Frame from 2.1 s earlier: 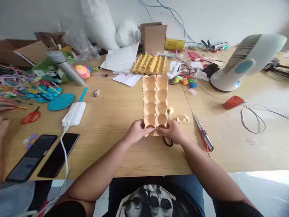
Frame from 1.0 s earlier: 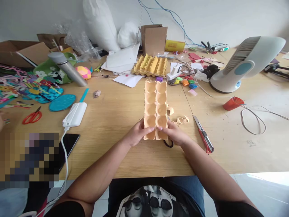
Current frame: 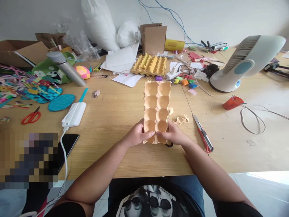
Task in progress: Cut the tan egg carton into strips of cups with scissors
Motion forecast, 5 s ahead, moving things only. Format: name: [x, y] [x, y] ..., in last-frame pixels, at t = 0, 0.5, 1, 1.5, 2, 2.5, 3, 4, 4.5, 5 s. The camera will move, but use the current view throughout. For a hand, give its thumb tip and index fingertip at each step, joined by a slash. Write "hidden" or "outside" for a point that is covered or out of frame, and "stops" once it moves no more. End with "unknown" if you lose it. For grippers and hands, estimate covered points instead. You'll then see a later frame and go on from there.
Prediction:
tan egg carton section: [157, 112] [157, 112] [157, 111] [156, 112] [155, 115] [155, 121] [156, 120] [156, 119] [155, 126] [155, 128]
left hand: [155, 131]/[155, 124] [155, 131]/[155, 124] [155, 130]/[155, 124] [156, 131]/[157, 124] [154, 128]/[157, 119] [154, 128]/[155, 121] [154, 127]/[153, 119] [155, 126]/[153, 118] [152, 125]/[157, 120] [153, 126]/[155, 124]
right hand: [155, 134]/[155, 124] [154, 133]/[156, 123] [154, 133]/[156, 123] [155, 133]/[155, 122] [158, 125]/[155, 125] [155, 132]/[154, 122] [154, 130]/[155, 121] [154, 129]/[157, 121] [158, 127]/[155, 125] [156, 128]/[158, 131]

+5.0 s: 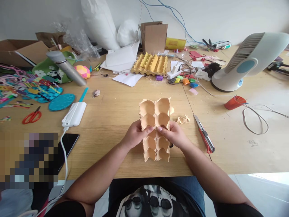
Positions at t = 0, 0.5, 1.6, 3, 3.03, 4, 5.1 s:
tan egg carton section: [156, 128] [156, 131] [156, 132] [171, 129] [170, 129] [152, 125] [146, 120]
tan egg carton strip: hidden hidden hidden [145, 123] [146, 123] [156, 135] [156, 135]
black-handled scissors: [172, 145] [172, 145] [172, 145] [172, 145] [172, 145] [172, 145] [170, 131]
left hand: [153, 126]/[155, 124] [154, 128]/[155, 117] [155, 128]/[153, 119] [142, 117]/[136, 106] [142, 117]/[137, 107] [153, 124]/[156, 122] [147, 119]/[149, 122]
right hand: [156, 128]/[158, 131] [157, 130]/[156, 121] [156, 129]/[158, 121] [167, 116]/[164, 112] [167, 116]/[163, 111] [161, 123]/[161, 112] [172, 134]/[174, 130]

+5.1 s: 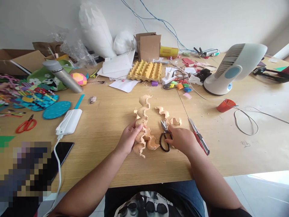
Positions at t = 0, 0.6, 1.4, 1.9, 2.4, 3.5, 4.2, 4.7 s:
tan egg carton section: [142, 125] [141, 124] [133, 120] [136, 112] [127, 110] [114, 107] [124, 110] [126, 112]
black-handled scissors: [165, 135] [167, 124] [167, 122] [165, 124] [158, 131] [154, 132] [156, 134] [156, 133]
left hand: [142, 124]/[145, 127] [142, 124]/[144, 127] [133, 115]/[135, 115] [136, 110]/[135, 110] [131, 113]/[129, 108] [125, 116]/[119, 107] [123, 112]/[123, 107] [126, 114]/[125, 108]
right hand: [168, 138]/[170, 133] [169, 128]/[169, 119] [160, 122]/[160, 116] [159, 124]/[158, 117] [154, 132]/[153, 127] stops

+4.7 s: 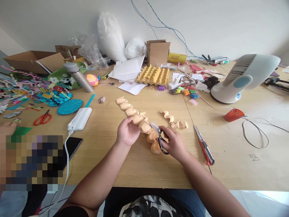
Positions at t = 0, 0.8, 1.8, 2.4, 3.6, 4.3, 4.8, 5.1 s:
tan egg carton section: [133, 115] [135, 116] [135, 115] [134, 114] [138, 112] stops
black-handled scissors: [161, 137] [160, 136] [161, 138] [160, 137] [166, 132] [160, 135] [160, 136] [165, 131]
left hand: [133, 116]/[133, 110] [135, 118]/[134, 111] [135, 117]/[135, 110] [134, 117]/[135, 110] [144, 117]/[144, 115] stops

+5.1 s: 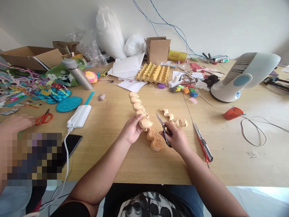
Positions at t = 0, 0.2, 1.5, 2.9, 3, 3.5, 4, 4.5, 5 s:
tan egg carton section: [140, 111] [138, 110] [140, 111] [137, 116] [137, 116] [136, 119] [135, 119] [133, 117] [134, 117]

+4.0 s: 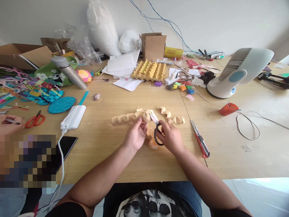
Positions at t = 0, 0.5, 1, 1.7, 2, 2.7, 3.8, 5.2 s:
tan egg carton section: [132, 118] [129, 116] [130, 116] [123, 118] [123, 119] [124, 117] [121, 122] [139, 112]
black-handled scissors: [157, 128] [162, 127] [160, 129] [158, 132] [159, 132] [164, 131] [162, 131] [170, 126]
left hand: [142, 116]/[142, 116] [141, 115]/[141, 116] [142, 116]/[142, 116] [147, 122]/[143, 122] [147, 122]/[142, 127] [145, 120]/[145, 121] [147, 124]/[145, 128] [148, 121]/[145, 112]
right hand: [157, 130]/[157, 125] [157, 127]/[159, 123] [154, 131]/[156, 122] [154, 133]/[154, 128] [153, 132]/[153, 128] [155, 130]/[157, 126] [154, 130]/[156, 129] [158, 127]/[161, 120]

